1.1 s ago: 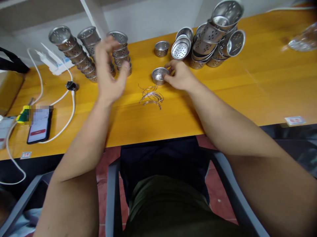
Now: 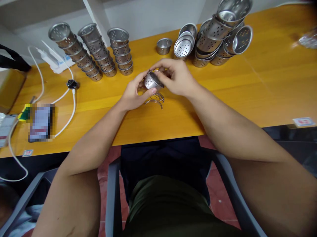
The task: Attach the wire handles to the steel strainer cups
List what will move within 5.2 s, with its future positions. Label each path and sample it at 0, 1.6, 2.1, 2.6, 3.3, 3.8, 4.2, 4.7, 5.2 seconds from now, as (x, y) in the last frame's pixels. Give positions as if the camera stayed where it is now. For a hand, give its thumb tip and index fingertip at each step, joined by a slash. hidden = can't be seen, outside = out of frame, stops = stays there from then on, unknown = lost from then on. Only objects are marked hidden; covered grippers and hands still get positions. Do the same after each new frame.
perforated steel strainer cup: (154, 80) (55, 26) (54, 25) (53, 23) stops
perforated steel strainer cup: (184, 46) (184, 46) (184, 46) (184, 46) (175, 54) (160, 50) (141, 76) (146, 80) (148, 78)
perforated steel strainer cup: (180, 57) (180, 57) (180, 57) (180, 57) (171, 65) (168, 63) stops
thin curved wire handle: (158, 78) (150, 88) (150, 88) hidden hidden hidden hidden hidden hidden
left hand: (152, 95)/(153, 72) (54, 53)/(30, 21) unknown
right hand: (142, 79)/(146, 71) (152, 86)/(152, 86) (151, 86)/(153, 85) (152, 78)/(157, 71) (169, 69)/(173, 65) (153, 64)/(163, 62) (137, 89)/(144, 85) (139, 83)/(154, 83) (140, 77)/(156, 78)

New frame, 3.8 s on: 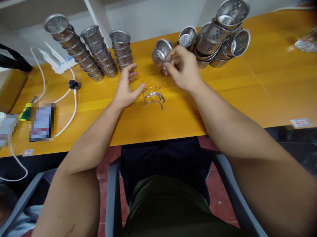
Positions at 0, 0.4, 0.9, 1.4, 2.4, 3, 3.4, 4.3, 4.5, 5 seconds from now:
perforated steel strainer cup: (161, 52) (143, 76) (147, 81) (149, 79) (123, 19) (123, 30) (122, 30) stops
perforated steel strainer cup: (166, 68) (166, 68) (166, 68) (166, 68) (166, 68) (166, 68) (166, 68) (167, 67) (167, 67) (157, 71)
thin curved wire handle: hidden hidden (148, 80) (149, 78) (151, 90) (151, 89) (151, 89) hidden hidden hidden
left hand: (143, 89)/(137, 66) (149, 91)/(143, 65) (151, 97)/(149, 70) (151, 93)/(149, 68) (140, 44)/outside (116, 53)/(121, 23) (118, 57)/(119, 23) (115, 59)/(115, 13) (142, 61)/(144, 37) (152, 90)/(147, 65)
right hand: (154, 65)/(164, 64) (138, 89)/(145, 86) (140, 84)/(155, 84) (141, 78)/(157, 79) (148, 88)/(155, 88) (150, 90)/(155, 89) (148, 91)/(154, 90) (159, 75)/(162, 69) (163, 77)/(165, 73) (150, 75)/(161, 74)

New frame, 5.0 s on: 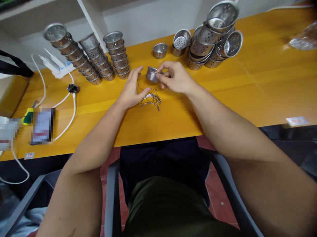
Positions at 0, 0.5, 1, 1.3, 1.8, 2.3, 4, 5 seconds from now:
perforated steel strainer cup: (153, 74) (147, 82) (145, 81) (145, 75) (113, 49) hidden (110, 31) (110, 31)
perforated steel strainer cup: (202, 46) (202, 46) (202, 46) (202, 46) (202, 46) (202, 46) (202, 46) (173, 44)
perforated steel strainer cup: (222, 17) (222, 17) (222, 17) (222, 17) (222, 17) (222, 17) (221, 16) (197, 17)
perforated steel strainer cup: (210, 35) (210, 35) (210, 35) (210, 35) (210, 35) (210, 35) (205, 35) (181, 29)
thin curved wire handle: hidden (153, 82) (152, 81) (156, 86) (148, 97) (149, 94) hidden hidden
left hand: (149, 92)/(144, 68) (153, 99)/(151, 70) (152, 98)/(149, 70) (150, 94)/(144, 65) (116, 66)/(99, 39) unknown
right hand: (147, 78)/(157, 77) (145, 77)/(157, 83) (144, 77)/(155, 81) (158, 54)/(166, 69) (145, 100)/(151, 95) (146, 95)/(151, 92) (194, 55)/(212, 23) (174, 51)/(184, 43)

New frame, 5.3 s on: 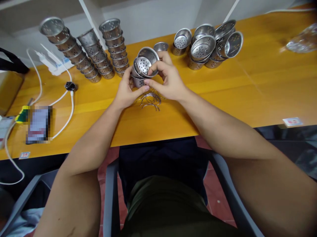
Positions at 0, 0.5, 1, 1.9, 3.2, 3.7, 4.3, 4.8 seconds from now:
perforated steel strainer cup: (140, 78) (137, 74) (140, 74) (147, 82) (112, 78) (112, 77) (111, 76) (110, 80)
perforated steel strainer cup: (148, 62) (171, 56) (172, 59) (172, 59) (172, 59) (172, 60) (173, 61) (152, 71)
perforated steel strainer cup: (142, 70) (168, 68) stops
thin curved wire handle: hidden hidden (143, 75) (151, 79) hidden hidden hidden hidden
left hand: (145, 95)/(137, 67) (145, 82)/(132, 58) (148, 89)/(139, 62) (155, 96)/(147, 72) (115, 83)/(106, 72) (117, 83)/(104, 74) (116, 80)/(103, 71) (155, 93)/(146, 61)
right hand: (140, 83)/(149, 75) (159, 68)/(172, 65) (153, 65)/(163, 59) (141, 77)/(152, 72) (155, 67)/(164, 69) (172, 69)/(169, 66) (164, 72)/(170, 72) (148, 69)/(158, 74)

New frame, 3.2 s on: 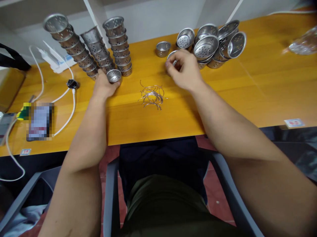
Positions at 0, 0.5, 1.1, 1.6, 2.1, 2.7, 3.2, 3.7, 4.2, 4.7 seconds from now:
perforated steel strainer cup: (173, 58) (174, 59) (175, 60) (155, 70) (148, 82) (144, 76) (121, 57) (109, 70) stops
thin curved wire handle: hidden hidden hidden hidden (150, 82) (168, 67) (153, 91) hidden hidden hidden
left hand: (117, 82)/(108, 70) (118, 82)/(106, 73) (118, 79)/(105, 70) (157, 93)/(148, 60) (155, 92)/(152, 65) (144, 84)/(137, 60) (124, 70)/(119, 63) (114, 70)/(100, 64) (109, 69)/(107, 63) (116, 74)/(115, 63)
right hand: (158, 66)/(167, 68) (174, 69)/(171, 65) (166, 71)/(172, 71) (151, 68)/(161, 73) (139, 87)/(152, 83) (164, 44)/(166, 63) (147, 93)/(156, 89) (151, 81)/(160, 82) (158, 71)/(165, 75) (164, 76)/(170, 75)

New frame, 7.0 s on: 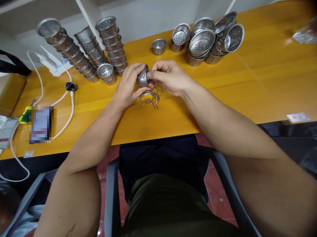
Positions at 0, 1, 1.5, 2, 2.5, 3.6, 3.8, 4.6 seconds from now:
perforated steel strainer cup: (144, 77) (113, 70) (103, 68) stops
perforated steel strainer cup: (202, 43) (202, 43) (202, 43) (202, 43) (198, 44) (203, 28) (189, 38) (140, 77)
thin curved wire handle: (148, 76) (157, 90) (158, 91) (157, 91) (158, 90) (158, 90) (158, 90) hidden
right hand: (138, 72)/(153, 76) (147, 86)/(154, 84) (147, 86)/(155, 85) (146, 87)/(154, 86) (183, 52)/(184, 43) (180, 57)/(183, 41) unknown

